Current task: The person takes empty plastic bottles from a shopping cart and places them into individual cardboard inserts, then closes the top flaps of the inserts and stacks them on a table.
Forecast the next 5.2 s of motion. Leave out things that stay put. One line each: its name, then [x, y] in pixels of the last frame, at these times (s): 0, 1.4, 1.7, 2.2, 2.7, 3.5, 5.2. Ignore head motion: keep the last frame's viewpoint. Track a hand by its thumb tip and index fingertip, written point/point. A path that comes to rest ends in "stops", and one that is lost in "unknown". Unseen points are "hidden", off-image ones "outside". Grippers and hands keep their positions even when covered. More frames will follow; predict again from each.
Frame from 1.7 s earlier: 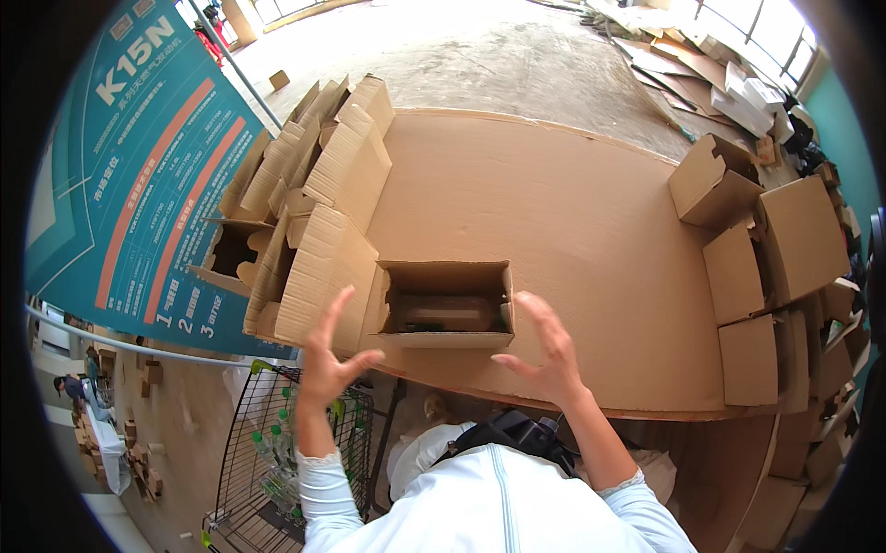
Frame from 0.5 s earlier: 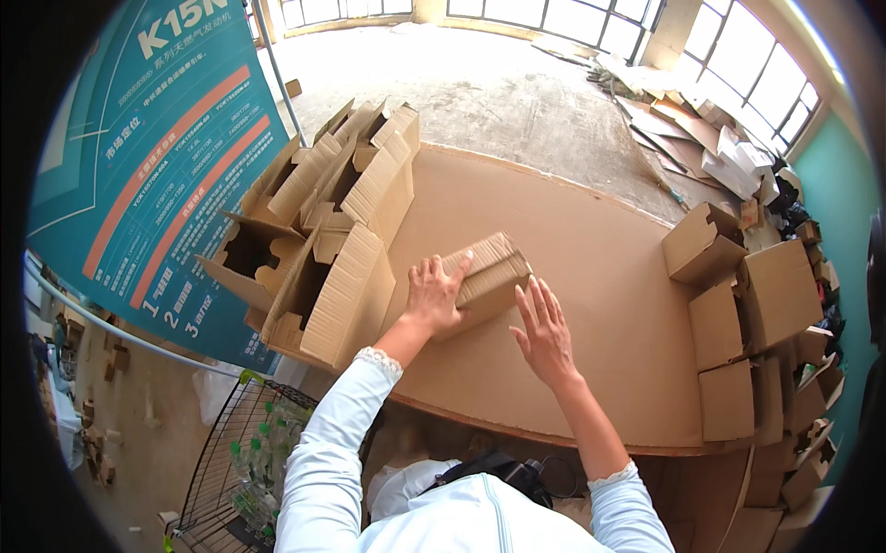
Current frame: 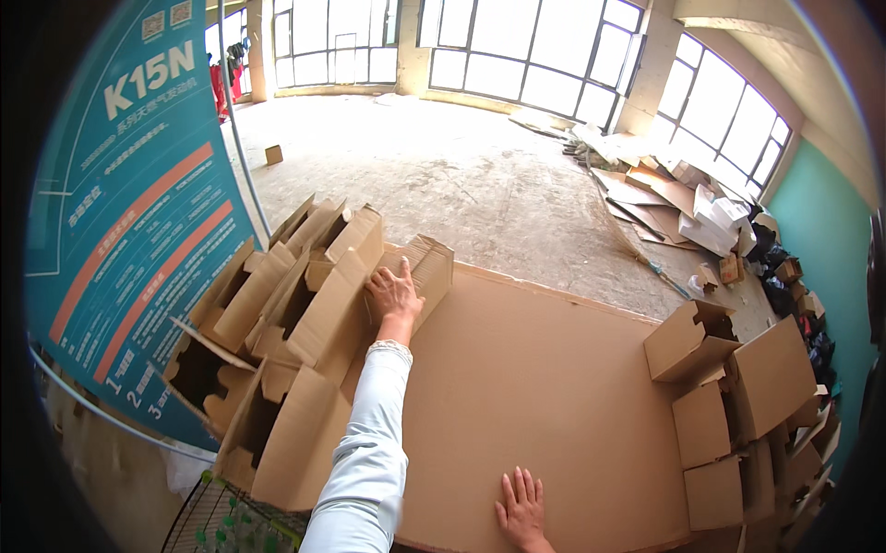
small cardboard box: [419, 276] [400, 250] stops
large cardboard box: [770, 376] [770, 376] [770, 376] [770, 376] [761, 367] [673, 359] [465, 493]
left hand: [423, 299]/[404, 259] [423, 349]/[405, 335] [412, 305]/[409, 314] [542, 482]/[553, 466] [426, 519]/[423, 506] outside outside/[210, 548]
right hand: [495, 505]/[506, 477] [426, 542]/[427, 531] outside [547, 552]/[544, 544] [793, 386]/[803, 387] [742, 373]/[750, 354] outside/[467, 551]

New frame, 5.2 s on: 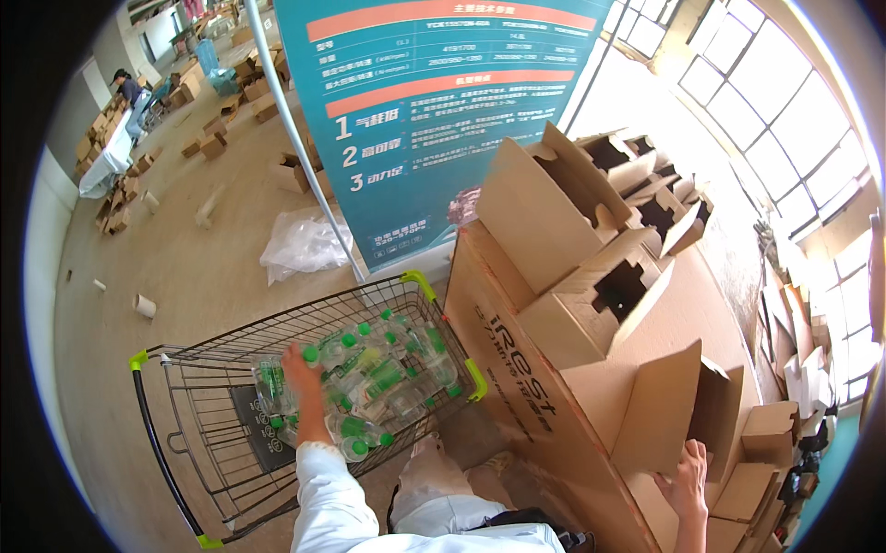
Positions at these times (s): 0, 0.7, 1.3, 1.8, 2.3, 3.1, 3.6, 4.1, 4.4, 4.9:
large cardboard box: [678, 412] [672, 437] [647, 440] [662, 421] [663, 427] [664, 431] [667, 425] [670, 435] stops
clear plastic bottle with green cap: [307, 373] [690, 419] [615, 436] [653, 431] stops
clear plastic bottle with green cap: hidden hidden hidden hidden hidden [323, 359] [317, 353] [276, 322] [480, 369] [675, 450]
left hand: [319, 367]/[294, 344] [716, 496]/[720, 365] [620, 439]/[622, 433] [660, 436]/[672, 427] [276, 388]/[274, 378] [324, 376]/[317, 347] [324, 369]/[313, 336] [284, 325]/[263, 316] [416, 377]/[455, 284] [645, 450]/[664, 422]
right hand: [656, 474]/[659, 458] [675, 504]/[677, 505] [646, 505]/[649, 501] [645, 498]/[648, 483] [681, 490]/[687, 475] [684, 514]/[687, 509] [669, 510]/[675, 501] [666, 501]/[673, 493] [659, 500]/[663, 493] [658, 501]/[665, 500]

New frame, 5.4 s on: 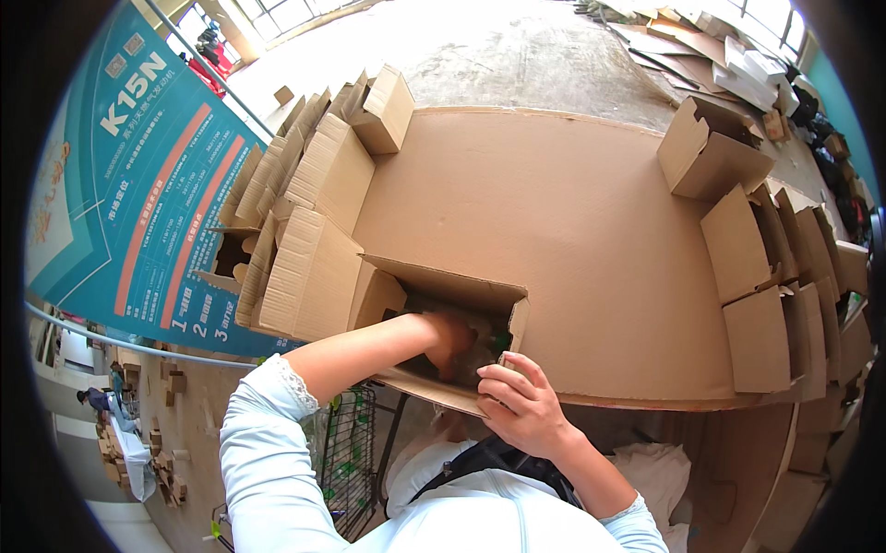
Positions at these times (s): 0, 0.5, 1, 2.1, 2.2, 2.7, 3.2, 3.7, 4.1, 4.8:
large cardboard box: [440, 332] [441, 330] [432, 330] [458, 333] [465, 334] [453, 230] [379, 176] [371, 178] [376, 181] [364, 171]
small cardboard box: [759, 340] [759, 340] [759, 340] [759, 340] [759, 340] [759, 340] [759, 340] [759, 340] [770, 341] [516, 286]
clear plastic bottle with green cap: [457, 362] [459, 367] [427, 358] hidden hidden hidden hidden hidden hidden hidden
left hand: [444, 383]/[461, 346] [448, 378]/[477, 354] [376, 348]/[377, 302] [414, 357]/[457, 287] [419, 361]/[458, 296] [432, 262]/[415, 199] [388, 188]/[346, 163] [361, 186]/[324, 160] [352, 177]/[335, 136] [390, 394]/[378, 370]
right hand: [485, 408]/[486, 406] [486, 408]/[487, 409] [491, 408]/[503, 366] [504, 357]/[513, 312] [512, 359]/[528, 316] [516, 235]/[540, 204] [578, 355]/[603, 326] [677, 402]/[716, 380] [764, 364]/[787, 340] [541, 338]/[535, 332]

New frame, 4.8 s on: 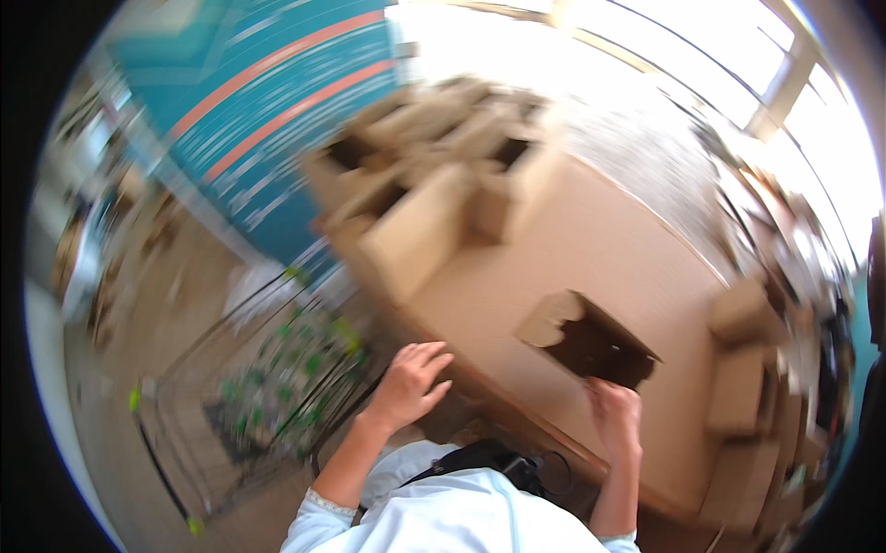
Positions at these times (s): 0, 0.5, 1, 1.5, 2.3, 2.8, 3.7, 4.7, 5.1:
small cardboard box: [588, 343] [567, 313] [563, 330] [558, 333] [523, 345] [538, 362] [538, 356] [526, 356] [539, 318]
clear plastic bottle with green cap: hidden [223, 407] [241, 406] [251, 414] [304, 280] [563, 372] [542, 366] hidden hidden
left hand: [443, 383]/[443, 355] [254, 431]/[247, 426] [249, 418]/[234, 416] [252, 411]/[255, 421] [262, 312]/[333, 260] [524, 390]/[543, 347] [510, 350]/[521, 320] [477, 365]/[532, 315] [508, 349]/[530, 291]
right hand: [594, 394]/[590, 387] [583, 337]/[589, 317] [586, 368]/[585, 360] [581, 375]/[581, 360] [562, 390]/[559, 387] [559, 411]/[564, 412] [562, 409]/[591, 380] [535, 400]/[563, 350] [570, 352]/[595, 310]

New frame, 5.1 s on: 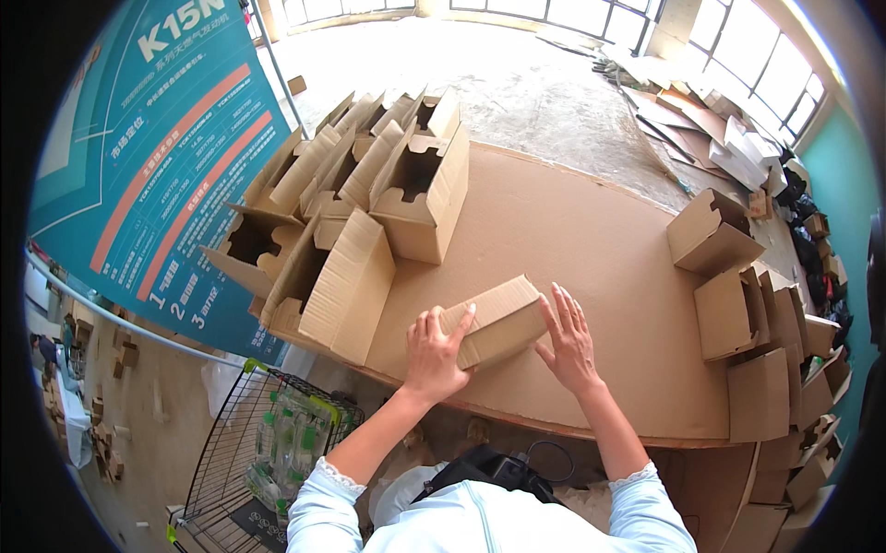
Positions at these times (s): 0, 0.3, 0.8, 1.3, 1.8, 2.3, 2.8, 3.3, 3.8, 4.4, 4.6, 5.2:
small cardboard box: [491, 325] [526, 223] [477, 139] stops
medium cardboard box: [712, 232] [712, 232] [712, 232] [712, 232] [716, 235] [660, 223] [526, 306] [585, 282] [597, 286] [589, 289] [567, 302] [556, 347]
clear plastic bottle with green cap: [271, 481] [271, 481] [271, 481] [271, 481] [271, 481] [271, 481] [271, 481] [271, 481] [274, 481] [277, 496] [254, 490] [585, 295]
left hand: [473, 363]/[472, 304] [515, 260]/[504, 208] [481, 152]/[452, 123] [462, 154]/[447, 120] [496, 373]/[503, 337] [426, 422]/[416, 400] [371, 474]/[359, 457] [285, 497]/[279, 498] [296, 484]/[268, 488] [272, 492]/[284, 491] [250, 495]/[262, 477] [594, 364]/[583, 284]
right hand: [534, 344]/[544, 298] [574, 376]/[595, 346] [566, 398]/[589, 369] [559, 395]/[580, 370] [701, 227]/[715, 206] [655, 235]/[652, 236] [500, 323]/[493, 310] [621, 301]/[614, 278] [628, 319]/[628, 309] [631, 318]/[632, 291] [610, 331]/[607, 309] [573, 395]/[581, 384]

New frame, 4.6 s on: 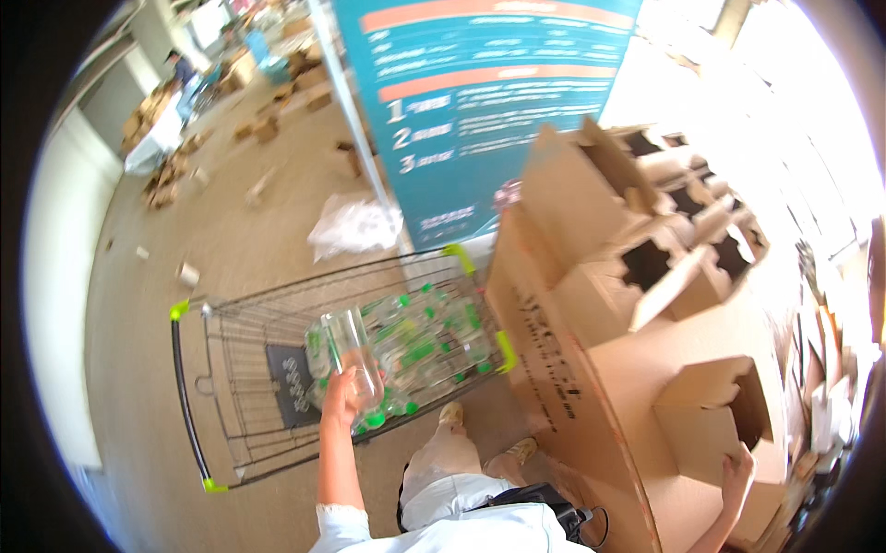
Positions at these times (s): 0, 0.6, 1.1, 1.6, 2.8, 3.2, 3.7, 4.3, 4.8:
medium cardboard box: [713, 419] [714, 450] [703, 440] [707, 428] [697, 427] [702, 422] [723, 437] [727, 437] [741, 435]
clear plastic bottle with green cap: [353, 362] [785, 429] [666, 427] [681, 422] stops
clear plastic bottle with green cap: hidden hidden hidden hidden [393, 332] [376, 313] [799, 392] [657, 428] [730, 446]
left hand: [344, 365]/[367, 353] [765, 471]/[784, 424] [652, 431]/[661, 413] [700, 424]/[700, 417] [405, 352]/[390, 326] [381, 316]/[382, 308] [776, 423]/[789, 357] [645, 441]/[647, 422] [730, 432]/[736, 402]
right hand: [726, 461]/[738, 446] [697, 486]/[707, 482] [694, 492]/[697, 495] [698, 481]/[704, 485] [717, 491]/[731, 477] [711, 485]/[728, 466] [706, 483]/[715, 478] [700, 479]/[710, 474] [729, 495]/[752, 483]

